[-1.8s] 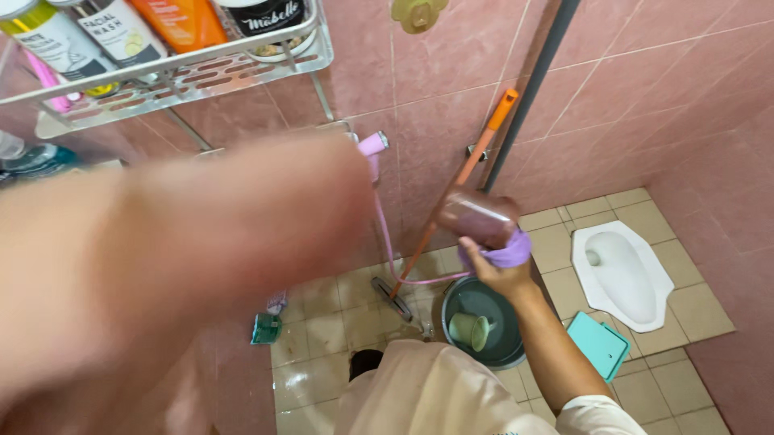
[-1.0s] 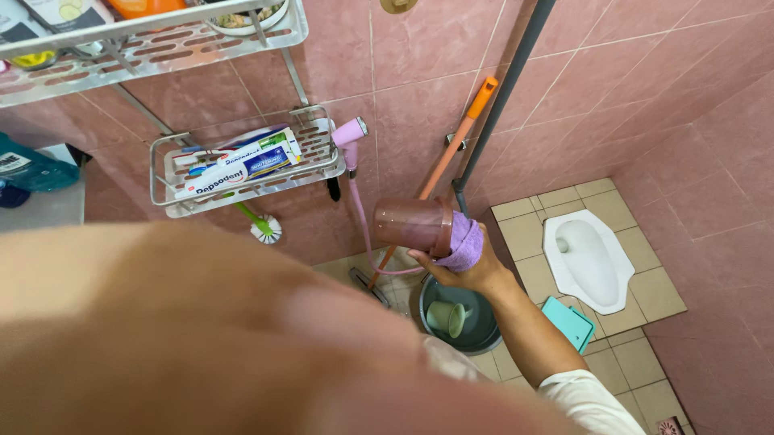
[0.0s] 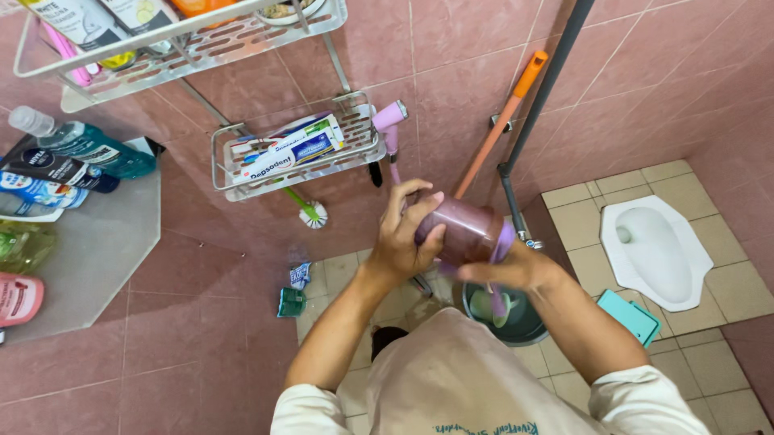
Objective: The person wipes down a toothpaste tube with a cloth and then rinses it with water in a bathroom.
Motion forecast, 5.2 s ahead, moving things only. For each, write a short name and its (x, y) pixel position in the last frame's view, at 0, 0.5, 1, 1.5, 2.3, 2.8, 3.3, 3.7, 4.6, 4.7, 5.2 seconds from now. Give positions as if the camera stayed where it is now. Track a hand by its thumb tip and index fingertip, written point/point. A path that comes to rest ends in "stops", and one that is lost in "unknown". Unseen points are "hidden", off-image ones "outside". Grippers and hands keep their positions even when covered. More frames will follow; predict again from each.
translucent brown plastic cup: (460, 231) (443, 240) (440, 216) (442, 201) (435, 247) (383, 213) (436, 243) (457, 227) (365, 278) (371, 298) (382, 297)
purple cloth: (502, 248) (482, 272) (463, 225) (478, 237) (470, 211) (465, 258) (451, 273) (473, 259) (531, 323) (519, 342) (511, 280)
left hand: (442, 224)/(436, 196) (416, 221)/(420, 203) (434, 232)/(433, 196) (410, 207)/(417, 169) (422, 212)/(422, 180) (363, 195)/(361, 177) (413, 216)/(421, 210) (422, 223)/(419, 224) (351, 277)/(362, 287) (354, 295)/(361, 298) (368, 295)/(378, 295)
right hand: (463, 277)/(440, 227) (453, 310)/(438, 276) (431, 261)/(431, 242) (427, 286)/(442, 239) (458, 263)/(438, 200) (470, 275)/(451, 259) (460, 226)/(439, 210) (495, 222)/(460, 208) (518, 358)/(517, 340) (523, 357)/(522, 339) (548, 316)/(524, 274)

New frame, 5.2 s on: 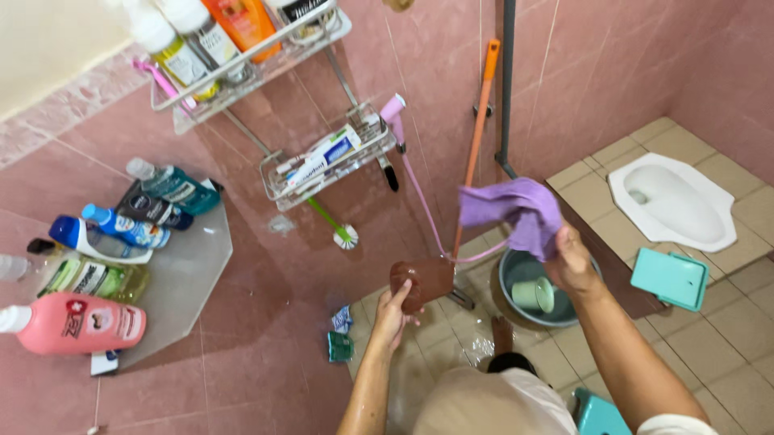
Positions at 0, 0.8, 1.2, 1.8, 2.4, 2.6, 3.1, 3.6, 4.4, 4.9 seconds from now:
translucent brown plastic cup: (421, 283) (379, 273) (387, 255) (386, 226) (413, 220) (391, 221) (416, 262) (421, 246) (411, 234) (422, 234)
purple cloth: (520, 213) outside (426, 128) (441, 66) (414, 194) (390, 195) (451, 263) (451, 260) (435, 243) (439, 246)
left hand: (407, 282)/(417, 284) (369, 277)/(378, 278) (380, 262)/(380, 262) (372, 232)/(374, 228) (394, 215)/(400, 201) (384, 215)/(385, 197) (417, 254)/(402, 222) (417, 250)/(410, 257) (403, 234)/(421, 233) (410, 221)/(408, 241)
right hand: (560, 229)/(529, 205) (349, 31)/outside (409, 152)/(391, 144) (397, 115)/(394, 74) (412, 179)/(400, 172) (407, 204)/(404, 171) (441, 288)/(424, 232) (430, 253)/(427, 222) (423, 250)/(424, 222) (422, 251)/(433, 216)

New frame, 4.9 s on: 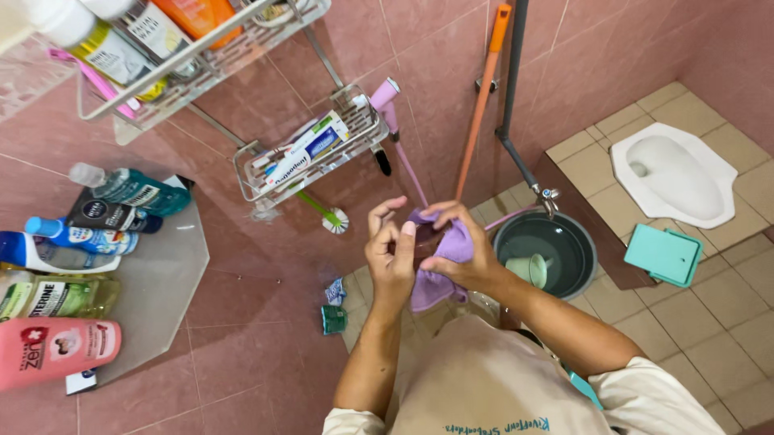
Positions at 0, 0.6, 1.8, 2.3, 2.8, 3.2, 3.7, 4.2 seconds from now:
translucent brown plastic cup: (424, 245) (424, 269) (418, 222) (416, 228) (424, 224) (419, 232) (431, 242) (458, 228)
purple cloth: (443, 262) (439, 267) (446, 231) (446, 235) (456, 217) (451, 248) (472, 233) (482, 198)
left hand: (411, 229)/(408, 248) (385, 211)/(400, 234) (429, 225)/(412, 227) (413, 249)/(412, 252) (419, 230)/(421, 245) (409, 225)/(408, 248) (388, 199)/(399, 229) (434, 231)/(443, 204)
right hand: (424, 268)/(438, 228) (436, 253)/(434, 215) (439, 238)/(441, 201) (437, 246)/(433, 204) (455, 240)/(444, 207) (455, 237)/(445, 209) (436, 233)/(431, 211) (473, 189)/(475, 172)

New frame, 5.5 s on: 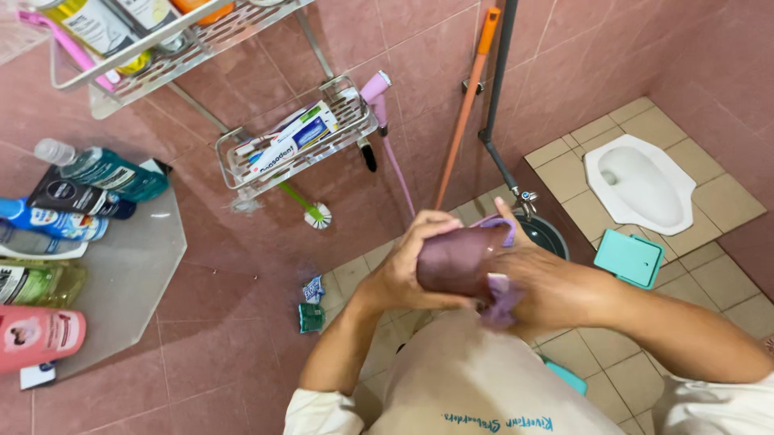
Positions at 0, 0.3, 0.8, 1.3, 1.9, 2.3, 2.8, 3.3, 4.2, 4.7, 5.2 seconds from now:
translucent brown plastic cup: (460, 260) (443, 251) (463, 242) (455, 226) (452, 242) (454, 238) (435, 205) (407, 182) (404, 211) (444, 56) outside
purple cloth: (499, 284) (487, 270) (502, 268) (514, 245) (477, 238) (487, 218) (476, 226) (458, 250) (451, 239) (483, 114) (449, 38)
left hand: (458, 304)/(445, 220) (457, 296)/(437, 216) (462, 288)/(450, 209) (443, 252)/(424, 198) (474, 237)/(458, 212) (478, 250)/(457, 207) (445, 220)/(421, 194) (403, 214)/(376, 186) (443, 232)/(384, 181) (453, 102)/(417, 41) (427, 11)/outside
right hand: (491, 322)/(482, 295) (476, 319)/(465, 296) (471, 304)/(449, 269) (466, 269)/(462, 251) (459, 243)/(443, 200) (478, 204)/(461, 181) (457, 231)/(469, 189) (449, 262)/(437, 239) (441, 210)/(425, 195) (454, 113)/(465, 67) (425, 31)/outside

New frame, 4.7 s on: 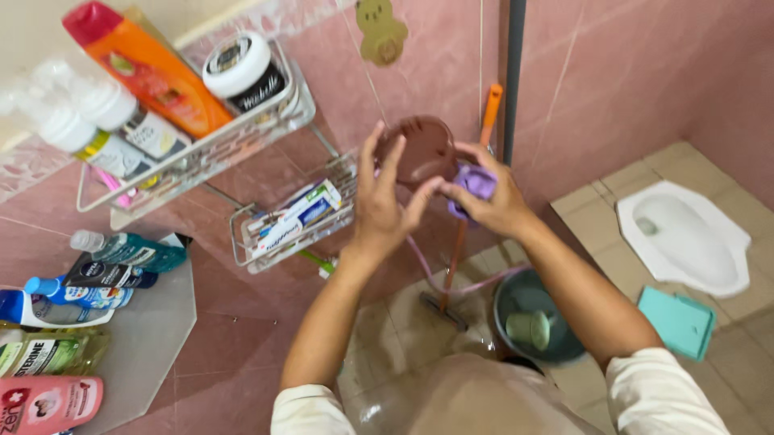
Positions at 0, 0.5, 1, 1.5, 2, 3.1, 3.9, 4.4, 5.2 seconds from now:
translucent brown plastic cup: (418, 153) (403, 66) (399, 70) (384, 84) stops
purple cloth: (473, 190) (443, 113) (439, 118) (489, 179) (418, 285) (384, 327) (357, 363) (340, 358) (370, 370)
left hand: (437, 185)/(397, 134) (417, 95)/(378, 54) (420, 100)/(376, 48) (463, 186)/(420, 142) (384, 277)/(391, 256) (369, 371)/(369, 359) (335, 342)/(336, 357) (308, 369)/(298, 361) (369, 372)/(390, 363)
right hand: (444, 189)/(455, 145) (419, 108)/(419, 76) (420, 117)/(417, 90) (459, 170)/(464, 158) (453, 257)/(440, 244) (398, 307)/(399, 295) (370, 403)/(342, 350) (355, 349)/(353, 340) (377, 353)/(361, 352)

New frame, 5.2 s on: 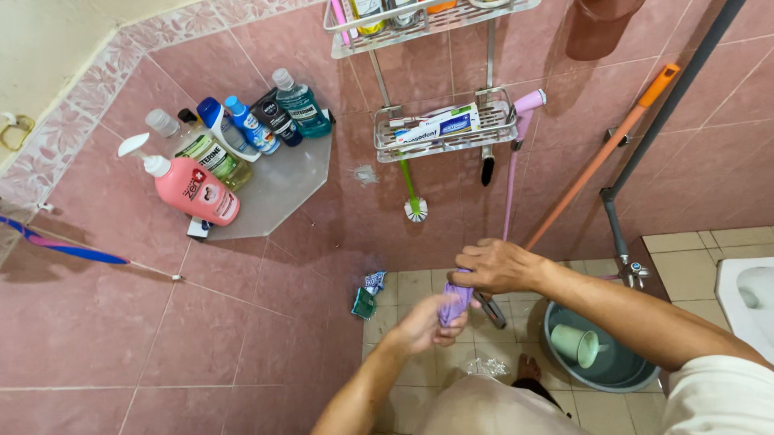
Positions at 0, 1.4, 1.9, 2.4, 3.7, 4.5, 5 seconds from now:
purple cloth: (456, 298) (436, 265) (431, 312) (415, 271) (457, 263) (519, 231) (585, 225)
left hand: (457, 299)/(476, 301) (422, 266)/(418, 257) (434, 315)/(447, 312) (401, 264)/(395, 268) (440, 271)/(437, 263) (512, 249)/(501, 238) (482, 186)/(475, 175)
right hand: (468, 287)/(455, 279) (430, 269)/(439, 275) (439, 292)/(410, 300) (420, 285)/(433, 283) (472, 292)/(469, 249) (530, 227)/(528, 218) (585, 199)/(592, 204)

